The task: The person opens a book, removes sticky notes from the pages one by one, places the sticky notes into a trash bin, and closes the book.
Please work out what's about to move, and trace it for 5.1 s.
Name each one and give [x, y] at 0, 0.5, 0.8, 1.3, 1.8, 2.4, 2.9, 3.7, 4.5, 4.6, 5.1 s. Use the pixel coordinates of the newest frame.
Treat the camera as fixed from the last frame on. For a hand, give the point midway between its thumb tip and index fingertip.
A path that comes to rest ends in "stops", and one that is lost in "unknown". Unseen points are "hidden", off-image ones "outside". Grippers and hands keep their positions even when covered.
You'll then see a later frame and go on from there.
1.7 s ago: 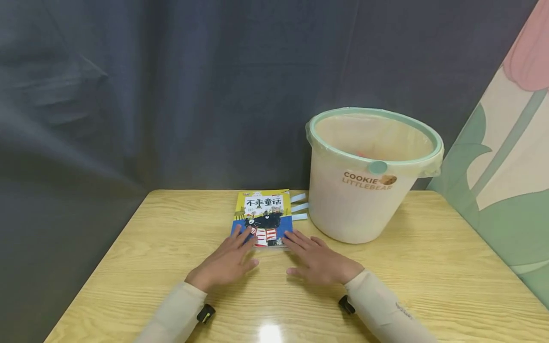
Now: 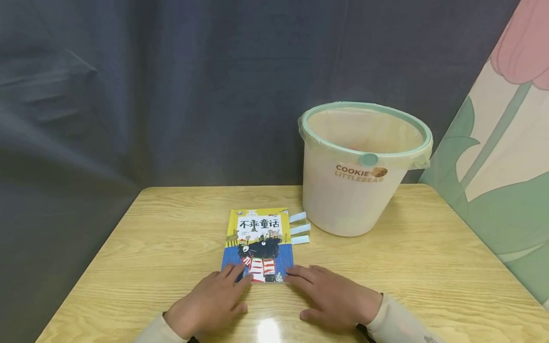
children's picture book: [258, 244] [257, 242] [256, 243] [264, 250] [269, 256] [269, 256] [269, 256] [267, 253] [266, 251] stops
left hand: [258, 291] [255, 273] [253, 259] [260, 270] [262, 277] [264, 280] [266, 280] [273, 266] [280, 265] [280, 265] [287, 257]
right hand: [298, 296] [292, 297] [289, 291] [293, 292] [309, 236] [313, 231] [312, 231] [307, 221] [305, 217] [305, 216] [300, 211]

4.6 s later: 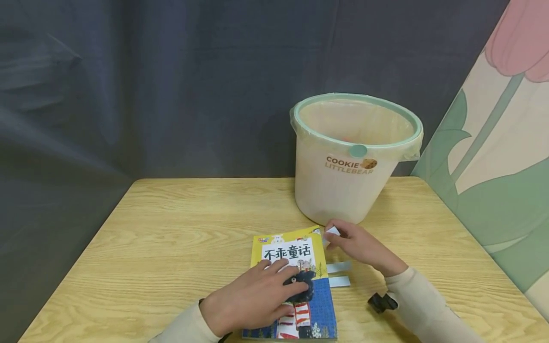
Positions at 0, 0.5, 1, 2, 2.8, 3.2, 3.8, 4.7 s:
children's picture book: [290, 282] [289, 280] [287, 281] [280, 283] [277, 282] [272, 283] [257, 286] [247, 284]
light blue sticky tab: [331, 234] [327, 236] [321, 230] [312, 227] [316, 230] [320, 233] [313, 247] hidden
left hand: [308, 300] [317, 292] [317, 290] [303, 288] [299, 282] [279, 267] [233, 282] [225, 279]
right hand: [331, 237] [326, 232] [320, 230] [311, 225] [318, 228] [319, 232] [317, 252] [318, 258]

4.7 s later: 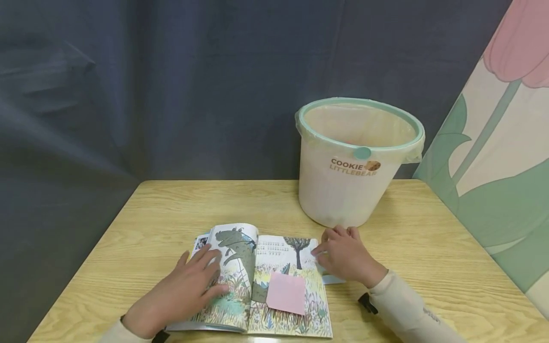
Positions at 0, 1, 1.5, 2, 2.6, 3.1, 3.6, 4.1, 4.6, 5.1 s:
children's picture book: [254, 283] [269, 268] [272, 270] stops
pink square sticky note: [287, 293] [287, 293] [297, 283] [297, 273] hidden hidden hidden hidden [310, 284] [309, 276]
left hand: [232, 278] [284, 287] [289, 292] stops
right hand: [322, 258] [318, 260] [300, 293] [291, 305] [293, 295] [293, 295] [295, 294] [303, 289] [304, 273] [312, 266]

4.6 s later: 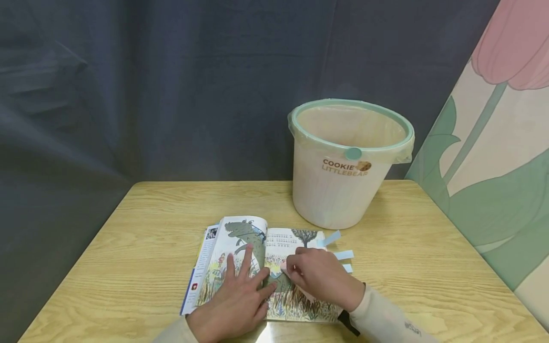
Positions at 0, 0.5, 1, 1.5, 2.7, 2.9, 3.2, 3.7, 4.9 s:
pink square sticky note: [300, 284] [299, 276] [302, 271] [309, 266] [322, 244] [320, 239] [319, 231] [334, 189] hidden
right hand: [296, 273] [304, 266] [310, 264] [317, 258] [331, 240] [332, 235] [334, 225] [353, 186] [389, 137]

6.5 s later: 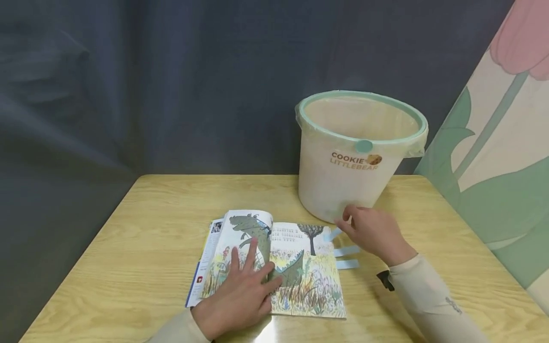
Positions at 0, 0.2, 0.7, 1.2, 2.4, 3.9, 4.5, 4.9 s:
light blue sticky tab: [334, 233] [334, 235] [333, 236] [329, 239] [317, 245] [328, 213] [335, 193] [346, 184]
right hand: [348, 225] [346, 229] [345, 234] [338, 243] [331, 241] [344, 212] [354, 201] [371, 193]

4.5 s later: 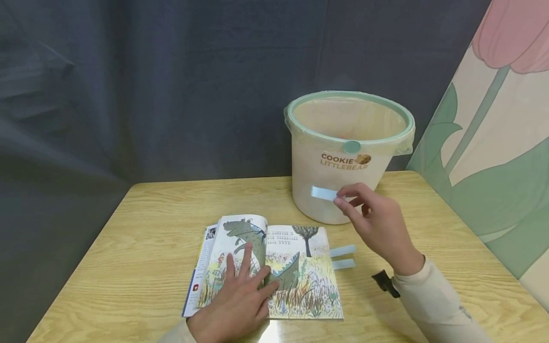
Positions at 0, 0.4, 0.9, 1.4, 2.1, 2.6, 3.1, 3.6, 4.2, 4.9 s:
light blue sticky tab: [325, 194] [336, 185] [354, 168] [376, 142] [379, 135] hidden hidden hidden hidden hidden
right hand: [345, 202] [360, 193] [378, 178] [394, 154] [400, 142] [396, 143] [345, 208] [340, 239] [339, 252] [340, 247]

